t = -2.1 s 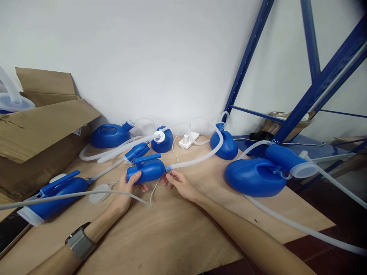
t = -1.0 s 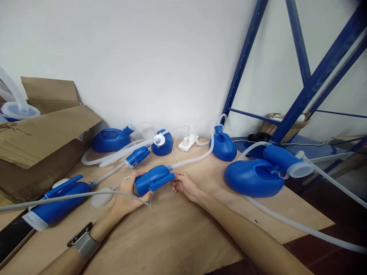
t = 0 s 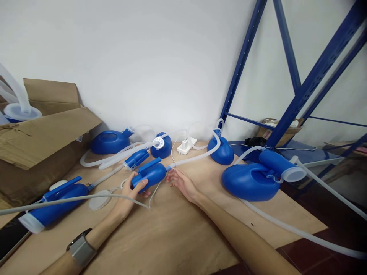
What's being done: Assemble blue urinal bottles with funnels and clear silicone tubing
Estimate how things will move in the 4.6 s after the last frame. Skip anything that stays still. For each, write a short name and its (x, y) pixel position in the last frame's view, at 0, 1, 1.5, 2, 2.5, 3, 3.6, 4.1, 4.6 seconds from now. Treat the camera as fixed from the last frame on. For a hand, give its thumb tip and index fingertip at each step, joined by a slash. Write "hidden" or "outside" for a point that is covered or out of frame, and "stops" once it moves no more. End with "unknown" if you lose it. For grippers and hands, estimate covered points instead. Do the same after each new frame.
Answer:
blue funnel with handle: (150, 175) (155, 174) (161, 177) (137, 171) (116, 170) (113, 177) (112, 176) (112, 176) (109, 178)
clear silicone tube with cap: (209, 152) (208, 143) (206, 144) (213, 142) (204, 148) (204, 146) (221, 141) (225, 142) (228, 144)
blue urinal bottle: (221, 150) (221, 150) (221, 150) (221, 150) (221, 150) (217, 151) (180, 175) (182, 175) (178, 176)
left hand: (148, 179)/(143, 177) (148, 169)/(150, 180) (145, 187)/(154, 177) (132, 166)/(132, 176) (114, 176)/(107, 168) (102, 186)/(106, 172) (91, 187)/(103, 170) (107, 178)/(106, 182) (118, 231)/(134, 212)
right hand: (175, 167)/(171, 173) (176, 147)/(177, 152) (177, 145)/(174, 147) (181, 150)/(183, 154) (188, 164)/(192, 166) (207, 145)/(216, 142) (175, 161)/(181, 160) (190, 150)/(191, 150) (185, 150)/(183, 149)

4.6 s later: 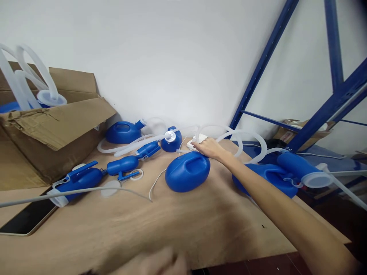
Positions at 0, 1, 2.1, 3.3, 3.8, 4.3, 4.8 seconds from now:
clear silicone tube with cap: (244, 144) (242, 143) (225, 157) (227, 156) (228, 157) (228, 157) (224, 154)
blue urinal bottle: (188, 171) (177, 176) stops
left hand: (132, 215)/(146, 199) (178, 163)/(181, 156) stops
right hand: (196, 146)/(194, 145) (210, 119)/(210, 120) (188, 140)/(191, 146) (192, 139)/(190, 147) (191, 140)/(191, 147) (193, 140)/(193, 145) (207, 127)/(206, 134)

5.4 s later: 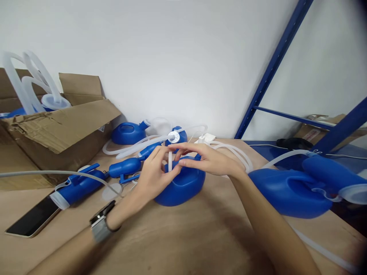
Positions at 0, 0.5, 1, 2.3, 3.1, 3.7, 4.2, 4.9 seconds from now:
blue funnel with handle: (125, 168) (125, 168) (125, 168) (125, 168) (126, 162) (140, 155) (139, 157) (146, 154)
blue urinal bottle: (180, 183) (177, 180) (174, 190) (163, 185) stops
white silicone ring: (170, 161) (144, 161) (179, 159) (187, 175) (202, 180) (195, 186) (193, 187) (191, 188)
left hand: (180, 161)/(176, 153) (157, 158)/(149, 161) (194, 161)/(182, 153) (149, 157)/(149, 159) (129, 164)/(140, 151) (142, 165)/(154, 153) (140, 163)/(146, 148) (144, 174)/(153, 169)
right hand: (179, 160)/(165, 146) (204, 156)/(199, 144) (208, 153)/(208, 146) (187, 166)/(181, 165) (196, 165)/(194, 173) (188, 173)/(189, 177) (185, 176)/(187, 179) (183, 179)/(186, 181)

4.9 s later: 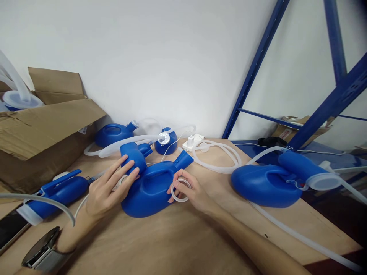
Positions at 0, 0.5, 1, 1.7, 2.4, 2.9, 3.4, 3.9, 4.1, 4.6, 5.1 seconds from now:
blue funnel with handle: (132, 157) (136, 157) (129, 157) (130, 153) (128, 155) (153, 144) (182, 179) (204, 180) (203, 183) (200, 182) (141, 135)
white silicone ring: (181, 189) (181, 190) (181, 188) hidden hidden (189, 143) (220, 161) (220, 176) (219, 179) (216, 180) (163, 125)
left hand: (131, 178)/(140, 173) (132, 170)/(130, 171) (125, 166)/(121, 153) (126, 168)/(121, 154) (121, 165)/(121, 162) (125, 169)/(120, 152) (182, 186)/(183, 157) (205, 192)/(201, 171) (202, 192)/(202, 170) (198, 189)/(196, 173) (157, 139)/(146, 128)
right hand: (172, 181)/(175, 183) (172, 180)/(175, 184) (173, 178)/(176, 180) (131, 139)/(138, 141) (132, 154)/(141, 147) (166, 142)/(173, 140) (229, 164)/(202, 144) (234, 168)/(201, 164) (231, 172)/(199, 162) (227, 166)/(200, 154) (173, 187)/(165, 185)

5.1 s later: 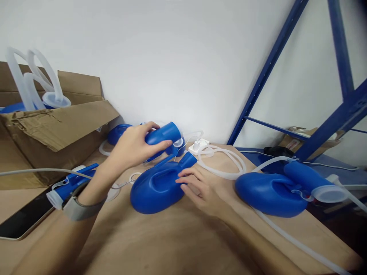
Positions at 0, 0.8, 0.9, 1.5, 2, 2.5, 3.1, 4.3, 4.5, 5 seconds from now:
blue funnel with handle: (161, 136) (130, 111) (132, 113) (143, 124) (136, 114) (151, 121) (173, 144) (178, 148) stops
blue urinal bottle: (159, 186) (159, 186) (159, 186) (159, 186) (159, 186) (159, 186) (166, 183) (169, 186) stops
white silicone ring: (176, 128) (141, 102) (143, 103) (157, 118) (151, 105) (164, 112) (183, 137) (186, 140) stops
white silicone ring: (135, 178) (130, 175) (131, 174) (127, 166) (139, 152) (201, 139) hidden (205, 166) stops
left hand: (171, 141)/(160, 130) (138, 118)/(130, 107) (139, 119)/(130, 107) (150, 130)/(144, 117) (143, 121)/(135, 105) (158, 127)/(147, 103) (179, 153)/(184, 138) (183, 156)/(178, 134) stops
right hand: (182, 186)/(174, 183) (133, 190)/(133, 177) (135, 187)/(135, 179) (128, 178)/(124, 172) (124, 155)/(134, 156) (194, 135)/(194, 130) (190, 151)/(184, 146) (191, 169)/(193, 159) (192, 169)/(194, 163) (192, 168)/(194, 164)

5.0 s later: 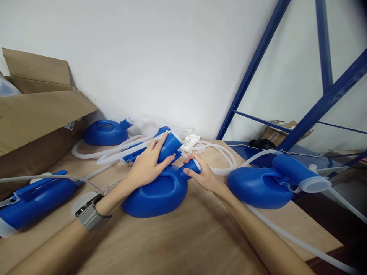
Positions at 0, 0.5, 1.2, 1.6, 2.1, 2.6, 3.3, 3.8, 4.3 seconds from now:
blue funnel with handle: (167, 147) (167, 148) (166, 150) (165, 149) (149, 147) (136, 149) (135, 148) (145, 143) (154, 147)
white silicone ring: (177, 137) (176, 138) (177, 140) (180, 142) (166, 144) (155, 147) (154, 145) (170, 134) (179, 138)
translucent round lid: (81, 203) (81, 203) (81, 203) (81, 203) (81, 203) (81, 203) (62, 249) (179, 131) (183, 138)
left hand: (174, 155)/(168, 132) (173, 155)/(168, 132) (172, 158)/(167, 133) (168, 158)/(165, 134) (154, 158)/(152, 138) (139, 161)/(141, 142) (139, 159)/(141, 139) (150, 155)/(151, 129) (159, 159)/(160, 132)
right hand: (184, 168)/(185, 163) (184, 169)/(184, 161) (188, 164)/(185, 143) (191, 139)/(184, 134) (199, 145)/(202, 140) (129, 190)/(131, 194) (56, 270)/(71, 228) (182, 131)/(176, 117) (183, 141)/(166, 117)

